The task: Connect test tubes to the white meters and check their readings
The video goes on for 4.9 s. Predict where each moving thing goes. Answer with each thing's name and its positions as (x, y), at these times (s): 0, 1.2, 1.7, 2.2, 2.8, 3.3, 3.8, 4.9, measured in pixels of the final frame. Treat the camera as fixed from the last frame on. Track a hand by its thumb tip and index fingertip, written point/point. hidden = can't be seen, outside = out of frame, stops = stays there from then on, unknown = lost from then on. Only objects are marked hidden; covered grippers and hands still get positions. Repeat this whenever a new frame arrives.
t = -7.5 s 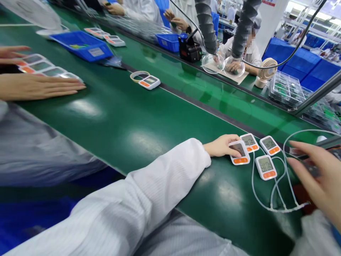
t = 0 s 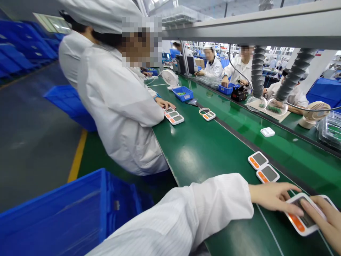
white meter with orange buttons: (268, 174) (268, 174) (268, 174) (268, 174) (268, 174) (268, 174) (268, 174) (276, 183)
white meter with orange buttons: (326, 206) (326, 206) (323, 199) (323, 197) (290, 195) (290, 199) (251, 138) (246, 143)
white meter with orange buttons: (302, 213) (276, 160) (247, 143) (249, 150) (249, 150) (249, 150) (249, 150) (256, 153)
branched translucent test tubing: (271, 231) (271, 231) (271, 231) (271, 231) (311, 237) (303, 227) (289, 212) (289, 212)
left hand: (304, 221)/(302, 192) (280, 170)/(278, 153) (245, 141)/(245, 137) (276, 164)/(273, 165) (292, 180)/(292, 187) (292, 216)/(302, 189) (248, 138)/(248, 128) (264, 160)/(257, 146)
right hand: (302, 205)/(301, 205) (295, 203)/(290, 191) (314, 203)/(319, 188) (314, 203)/(333, 185) (301, 204)/(291, 199) (301, 206)/(298, 208) (296, 201)/(302, 195) (278, 195)/(281, 192)

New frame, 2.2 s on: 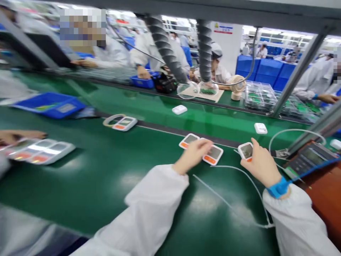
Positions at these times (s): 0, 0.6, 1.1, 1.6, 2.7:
white meter with orange buttons: (213, 154) (213, 154) (213, 154) (213, 154) (220, 160)
white meter with orange buttons: (247, 151) (222, 167) (221, 170) (180, 132) (178, 139)
white meter with orange buttons: (189, 142) (189, 142) (189, 142) (189, 142) (196, 143)
branched translucent test tubing: (250, 203) (245, 185) (244, 179) (237, 174) (237, 174)
left hand: (210, 146)/(211, 146) (221, 153)/(228, 156) (224, 184)/(233, 154) (179, 132)/(177, 121) (204, 146)/(196, 135)
right hand: (245, 158)/(252, 139) (232, 168)/(230, 167) (238, 166)/(239, 168) (238, 163)/(242, 155) (220, 170)/(224, 165)

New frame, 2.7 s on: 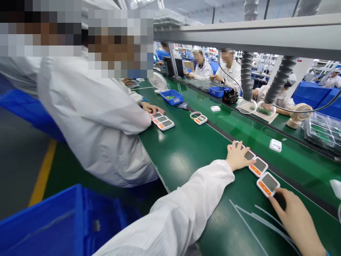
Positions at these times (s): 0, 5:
white meter with orange buttons: (238, 146) (220, 121)
white meter with orange buttons: (248, 156) (229, 124)
left hand: (256, 162)/(249, 149) (258, 158)/(254, 161)

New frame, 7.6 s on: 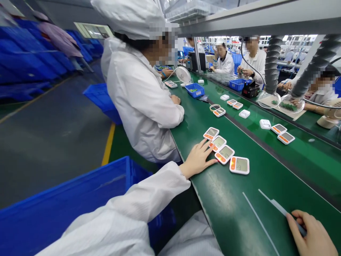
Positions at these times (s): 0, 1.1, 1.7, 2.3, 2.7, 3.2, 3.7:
white meter with orange buttons: (239, 166) (239, 166) (239, 166) (260, 176) (293, 187) (298, 200) (301, 204)
branched translucent test tubing: (279, 207) (280, 208) (280, 207) (278, 209) (296, 222) (307, 227) (311, 229)
left hand: (217, 160)/(216, 146) (231, 181)/(233, 164) (229, 164)/(228, 150) (265, 190)/(270, 171) (301, 181)/(300, 179) (312, 194)/(312, 193) (315, 200)/(315, 198)
right hand: (287, 215)/(291, 220) (288, 215)/(292, 218) (288, 214)/(292, 218) (289, 215)/(286, 217) (312, 216)/(303, 200) (307, 211)/(304, 210) (314, 216)/(307, 215)

